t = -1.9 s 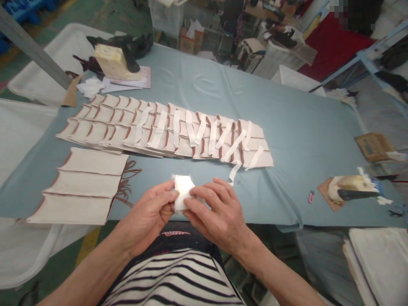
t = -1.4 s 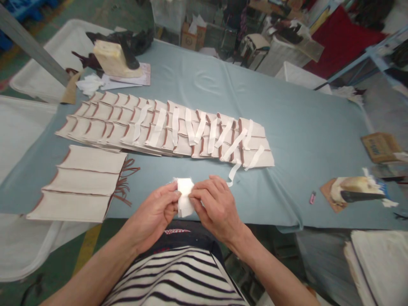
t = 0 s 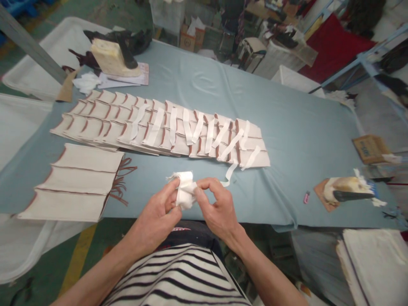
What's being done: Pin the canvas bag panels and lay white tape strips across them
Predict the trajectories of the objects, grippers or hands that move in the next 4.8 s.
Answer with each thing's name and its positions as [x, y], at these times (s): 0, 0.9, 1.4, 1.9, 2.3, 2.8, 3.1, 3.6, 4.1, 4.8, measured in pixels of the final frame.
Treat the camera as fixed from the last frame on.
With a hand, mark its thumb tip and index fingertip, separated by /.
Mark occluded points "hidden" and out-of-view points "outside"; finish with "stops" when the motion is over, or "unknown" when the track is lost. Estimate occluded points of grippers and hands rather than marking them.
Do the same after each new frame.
bundle of white tape strips: [184, 190] [192, 211] [200, 215] [205, 210] [176, 192] [161, 202] [157, 202] [153, 194] [154, 209] [162, 213]
white tape strip: hidden [229, 174] [235, 174] [298, 134] [238, 137] [193, 172] [192, 182] stops
left hand: [190, 209]/[194, 186] [198, 205]/[192, 217] [205, 207]/[204, 217] [208, 200]/[205, 208] [182, 192]/[178, 195] [165, 200]/[163, 202] [161, 194]/[161, 198] [156, 183]/[160, 182] [151, 195]/[162, 190] [161, 204]/[169, 198]
right hand: [198, 188]/[195, 195] [263, 148]/[255, 156] [290, 115]/[287, 129] [313, 107]/[306, 127] [242, 125]/[233, 138] [187, 181]/[181, 182] [178, 193]/[176, 188] [176, 193]/[172, 180] [172, 214]/[170, 200] [164, 228]/[166, 229]

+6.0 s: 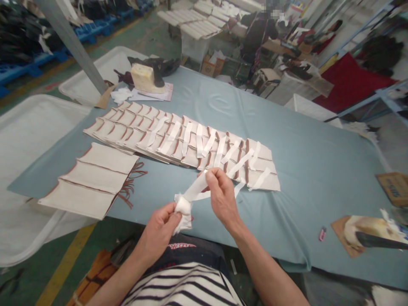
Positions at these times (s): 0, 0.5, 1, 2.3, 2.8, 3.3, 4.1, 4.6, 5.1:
bundle of white tape strips: [182, 214] [159, 243] hidden [139, 219] [127, 211] [112, 202] [138, 194] [154, 208] [123, 201]
white tape strip: [197, 186] [199, 195] [230, 144] [179, 161] [171, 174] stops
left hand: [187, 214]/[189, 220] [165, 230]/[165, 241] unknown
right hand: [207, 172]/[204, 182] [237, 126]/[233, 143] [243, 113]/[240, 127] [178, 157]/[178, 162] [161, 190]/[164, 185] [157, 195]/[156, 192] [148, 212]/[139, 201] [158, 219]/[151, 213] [133, 205]/[124, 210]

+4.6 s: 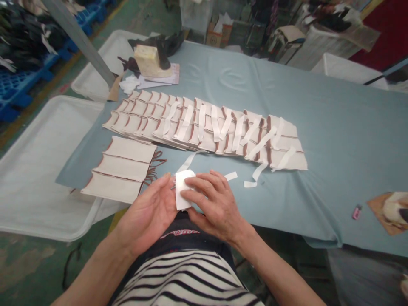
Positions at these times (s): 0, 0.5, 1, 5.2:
bundle of white tape strips: [184, 190] [155, 184] [141, 175] [192, 201]
left hand: [172, 175]/[191, 167] [151, 168]/[172, 173] [141, 181]/[158, 176] [201, 194]/[197, 197]
right hand: [190, 200]/[182, 195] [165, 188]/[157, 193] [150, 176]/[147, 179] [275, 196]/[281, 191]

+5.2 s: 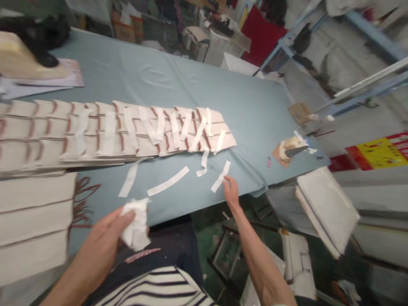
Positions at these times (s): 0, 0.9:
bundle of white tape strips: [136, 224] [74, 252]
white tape strip: [221, 176] [170, 196]
left hand: [143, 213]/[143, 216] [71, 236]/[96, 237]
right hand: [221, 177]/[225, 171] [90, 262]/[64, 275]

